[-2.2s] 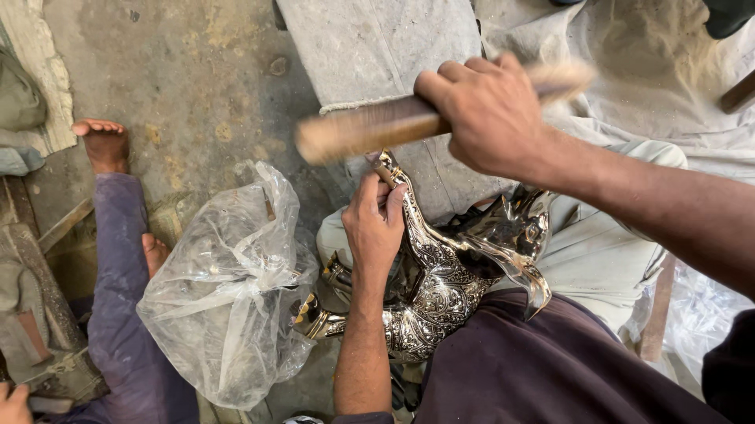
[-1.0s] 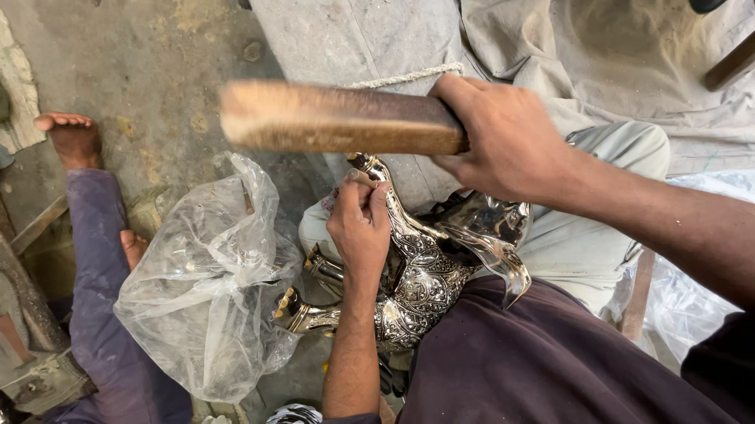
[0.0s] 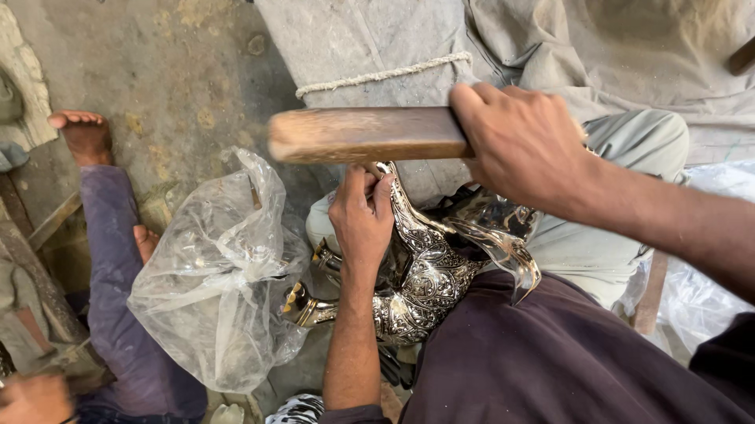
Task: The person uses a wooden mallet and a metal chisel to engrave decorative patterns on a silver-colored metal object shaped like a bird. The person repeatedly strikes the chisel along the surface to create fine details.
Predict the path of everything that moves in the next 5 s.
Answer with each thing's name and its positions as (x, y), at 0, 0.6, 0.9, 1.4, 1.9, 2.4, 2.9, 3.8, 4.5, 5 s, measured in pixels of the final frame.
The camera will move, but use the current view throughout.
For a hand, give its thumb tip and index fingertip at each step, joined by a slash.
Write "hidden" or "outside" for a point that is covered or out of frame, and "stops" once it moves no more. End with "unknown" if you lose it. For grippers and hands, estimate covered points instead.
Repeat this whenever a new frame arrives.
wooden mallet stick: (427, 133) (523, 153) (482, 127) (384, 110) (383, 115) (395, 111) (373, 105) (400, 122) (435, 125) (451, 127)
thin metal chisel: (373, 172) (343, 167) (353, 173) (353, 172) (354, 168) (356, 167) (357, 165) (346, 178) (358, 184) hidden
left hand: (392, 175)/(374, 178) (363, 173)/(346, 158) (370, 174)/(357, 164) (369, 172)/(356, 175) (373, 171)/(357, 172) (373, 170)/(358, 169) (375, 171)/(361, 167) (366, 180)/(351, 173) (375, 180)/(362, 183) (373, 180)/(363, 183)
right hand: (475, 125)/(487, 117) (517, 211)/(547, 150) (514, 187)/(512, 111) (461, 119)/(415, 63) (440, 108)/(414, 85) (430, 122)/(400, 85) (432, 115)/(410, 86) (457, 138)/(427, 87) (419, 120)/(413, 106) (453, 130)/(446, 107)

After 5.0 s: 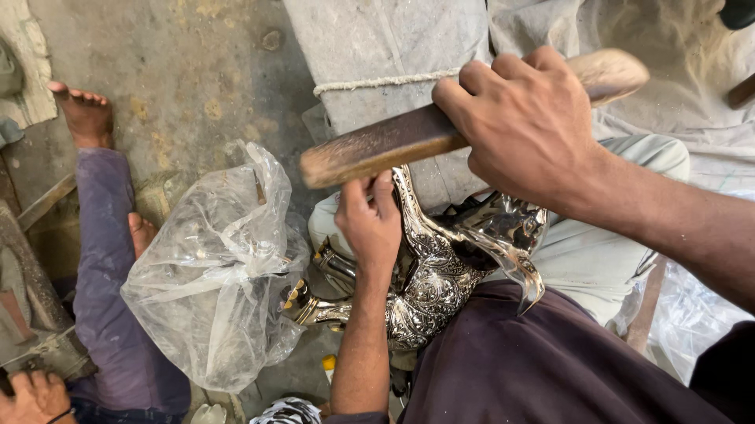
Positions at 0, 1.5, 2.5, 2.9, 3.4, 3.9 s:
wooden mallet stick: (472, 119) (439, 125) (543, 138) (554, 145) (531, 121) (511, 112)
thin metal chisel: hidden (366, 165) (390, 152) (384, 150) (393, 151) (393, 149)
left hand: (387, 172)/(376, 175) (385, 168)/(373, 170) (404, 162)/(391, 153) (401, 157)/(389, 152) (410, 160)/(390, 142) (411, 159)/(390, 149)
right hand: (473, 123)/(468, 99) (460, 125)/(455, 104) (551, 176)/(560, 111) (549, 153)/(535, 108) (556, 149)/(534, 80) (544, 131)/(517, 81)

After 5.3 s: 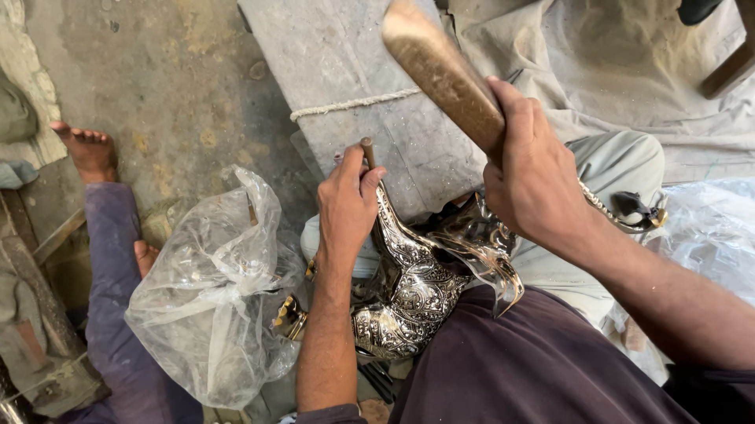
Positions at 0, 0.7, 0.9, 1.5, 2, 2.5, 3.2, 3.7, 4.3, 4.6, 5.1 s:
wooden mallet stick: (478, 112) (434, 125) (412, 137) (372, 161) (423, 130) (446, 119) (482, 151) (606, 202) (628, 236) (736, 283) (709, 284)
thin metal chisel: (369, 157) (343, 201) hidden hidden hidden hidden (295, 263) (279, 351) (321, 335) (322, 345) (295, 396)
engraved metal elephant figurine: (427, 280) (427, 280) (427, 280) (427, 280) (427, 280) (427, 280) (427, 280) (423, 273) (420, 294) (435, 318) (416, 343)
left hand: (384, 166)/(364, 147) (359, 191)/(352, 194) (361, 191)/(353, 193) (362, 186)/(355, 194) (360, 187)/(352, 191) (364, 190)/(356, 192) (316, 252)/(303, 259) (287, 340)/(271, 334) (329, 331)/(330, 321) (332, 347)/(337, 339) (312, 391)/(313, 382)
right hand: (512, 144)/(487, 93) (447, 127)/(398, 89) (397, 145)/(374, 125) (388, 150)/(373, 130) (386, 149)/(381, 133) (377, 151)/(386, 136) (495, 158)/(505, 127) (572, 212)/(592, 202) (585, 260)/(605, 249) (666, 291)/(680, 278) (655, 271)/(674, 263)

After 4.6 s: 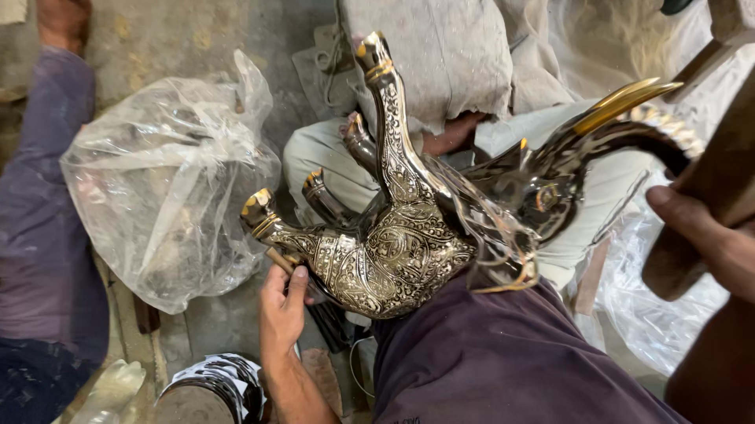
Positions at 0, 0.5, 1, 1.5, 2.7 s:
wooden mallet stick: (714, 188) (691, 190) (698, 164) (705, 139) outside
thin metal chisel: (289, 269) (246, 313) (415, 257) (345, 249) (431, 4)
engraved metal elephant figurine: (425, 236) (402, 252) (516, 181) (511, 162) (589, 139)
left hand: (300, 270)/(306, 267) (269, 310)/(271, 305) (423, 257)/(422, 245) (356, 248)/(351, 244) (438, 48)/(416, 16)
right hand: (654, 199)/(661, 203) (645, 179)/(658, 179) (713, 128)/(724, 125) (699, 118)/(711, 112) (611, 22)/outside

